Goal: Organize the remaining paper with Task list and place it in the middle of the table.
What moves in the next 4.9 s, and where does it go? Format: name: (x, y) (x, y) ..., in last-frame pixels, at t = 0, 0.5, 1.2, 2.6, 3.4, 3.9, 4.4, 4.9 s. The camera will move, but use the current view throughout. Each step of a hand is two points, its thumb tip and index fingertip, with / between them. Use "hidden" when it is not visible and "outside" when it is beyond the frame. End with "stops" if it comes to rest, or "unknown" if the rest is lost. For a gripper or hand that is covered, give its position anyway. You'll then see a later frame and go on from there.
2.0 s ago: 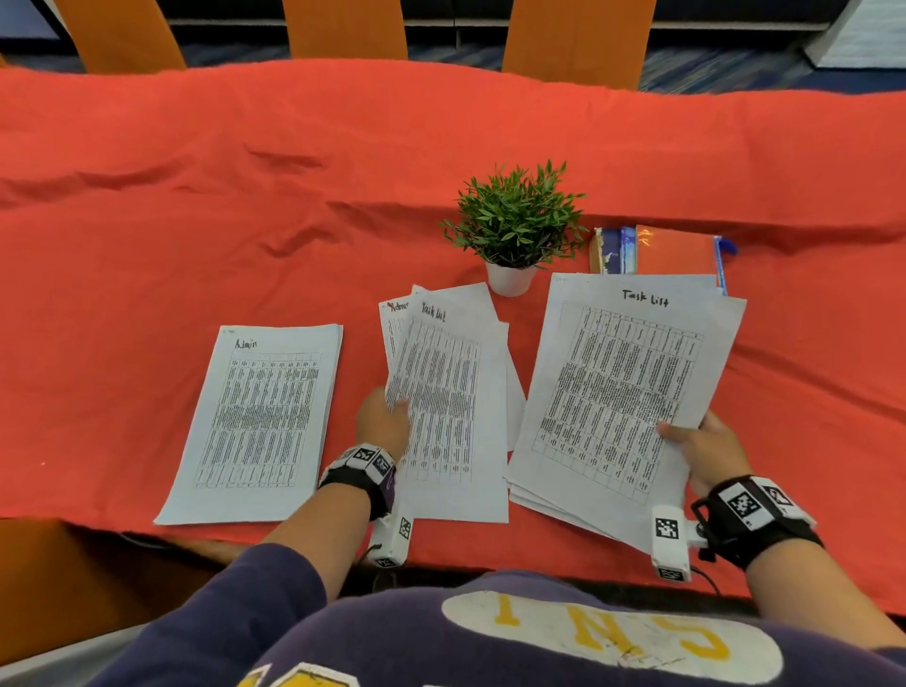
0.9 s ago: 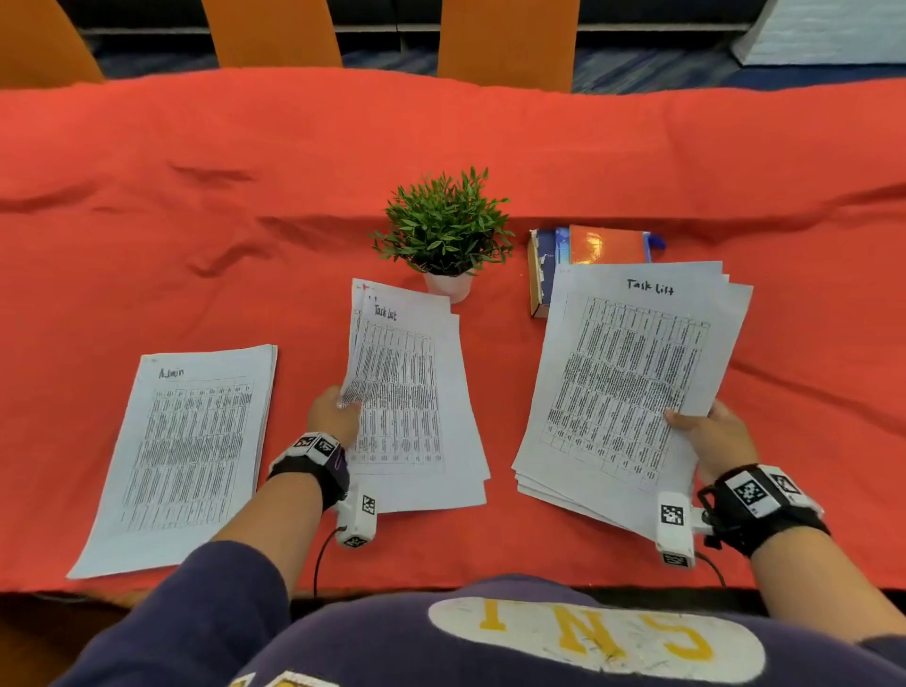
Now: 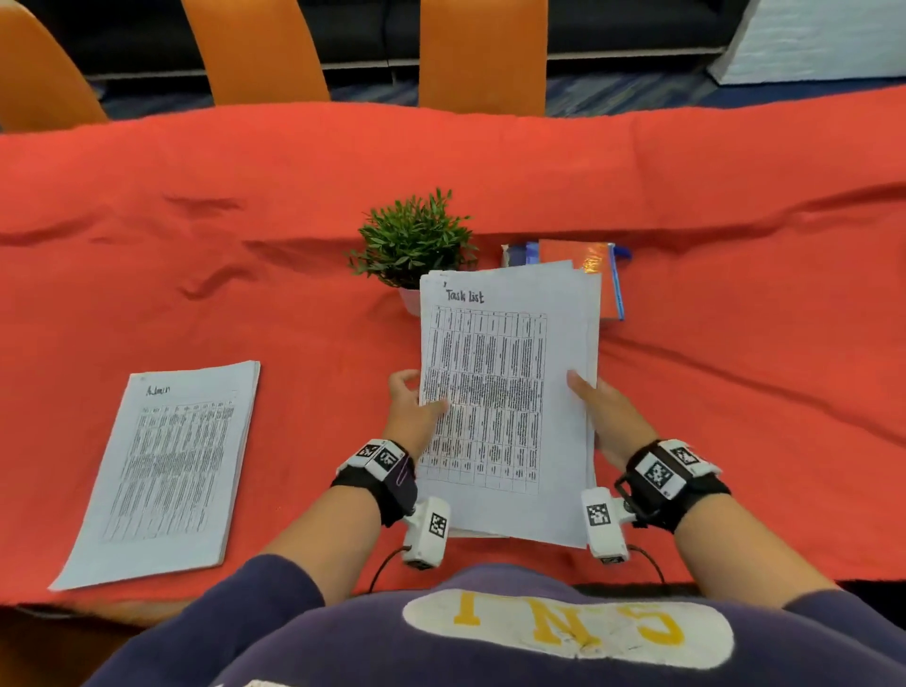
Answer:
thin stack of Task list papers: (507, 404) (493, 368) (500, 370) (500, 399) (497, 405) (505, 382) (488, 347) (478, 369)
left hand: (444, 400)/(420, 373) (433, 377)/(417, 344) (435, 342)/(433, 327) (417, 403)/(403, 386) (421, 402)/(410, 388) (450, 354)/(450, 348) (420, 329)/(421, 314) (415, 371)/(410, 353)
right hand: (567, 377)/(554, 374) (544, 387)/(546, 361) (534, 386)/(537, 359) (570, 418)/(577, 390) (563, 411)/(573, 388) (516, 359)/(509, 338) (529, 355)/(533, 338) (515, 391)/(518, 374)

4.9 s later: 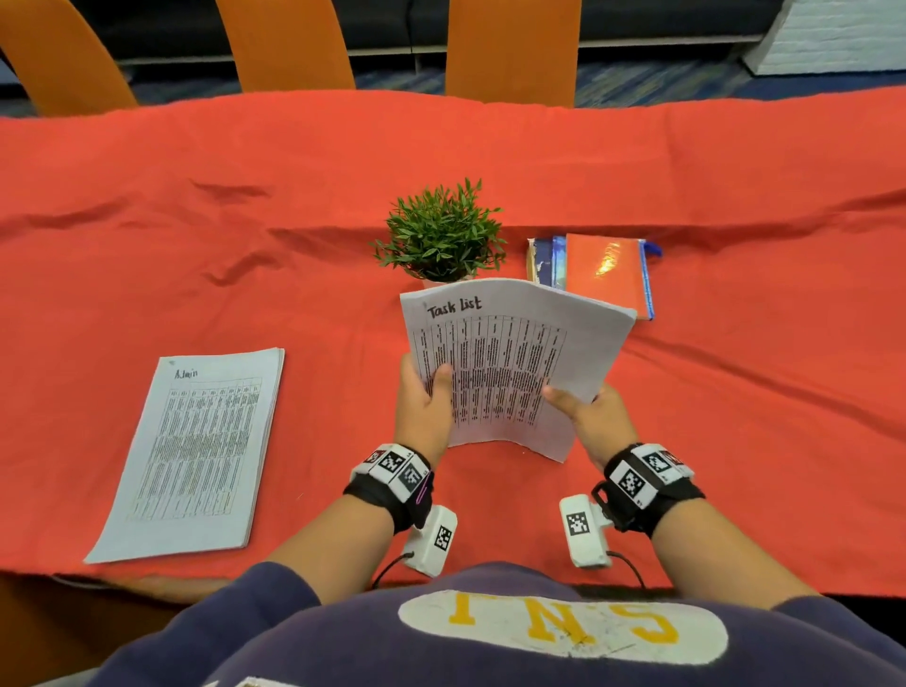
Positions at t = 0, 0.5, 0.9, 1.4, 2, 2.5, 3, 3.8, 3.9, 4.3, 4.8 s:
thin stack of Task list papers: (507, 365) (469, 345) (263, 371) (192, 447) (200, 452) (365, 408) (534, 364) (539, 371) (541, 369) (508, 292) (553, 366)
left hand: (443, 365)/(439, 347) (405, 376)/(400, 379) (185, 399)/(190, 394) (118, 464)/(127, 457) (138, 451)/(148, 446) (307, 386)/(315, 377) (470, 380)/(473, 358) (489, 369)/(485, 347) (487, 362)/(485, 342) (468, 309)/(421, 320) (429, 374)/(425, 349)
right hand: (543, 389)/(547, 372) (512, 377)/(511, 366) (326, 377)/(324, 382) (244, 449)/(245, 444) (242, 446)/(258, 444) (410, 413)/(405, 394) (581, 396)/(576, 375) (566, 405)/(574, 376) (571, 409)/(577, 387) (612, 381)/(610, 360) (639, 385)/(641, 366)

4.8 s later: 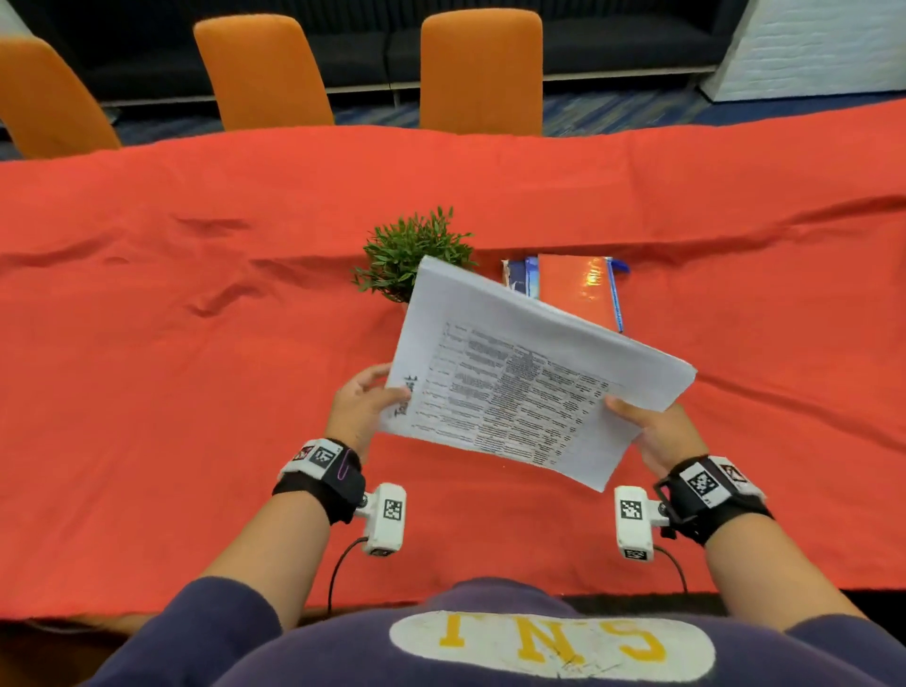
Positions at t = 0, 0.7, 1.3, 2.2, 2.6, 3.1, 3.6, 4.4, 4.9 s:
thin stack of Task list papers: (524, 380) (516, 427) (514, 414) (522, 378) (525, 363) (513, 350) (521, 374) (520, 398) (511, 407)
left hand: (406, 393)/(401, 369) (432, 421)/(423, 401) (436, 398)/(422, 383) (480, 348)/(468, 343) (462, 309)/(453, 299) (450, 298)/(437, 299) (471, 332)/(456, 316) (476, 425)/(475, 403) (479, 424)/(455, 413)
right hand: (604, 394)/(607, 376) (597, 439)/(599, 409) (593, 426)/(594, 394) (543, 346)/(550, 344) (575, 352)/(575, 332) (555, 351)/(558, 336) (545, 378)/(553, 359) (542, 421)/(548, 392) (546, 401)/(553, 391)

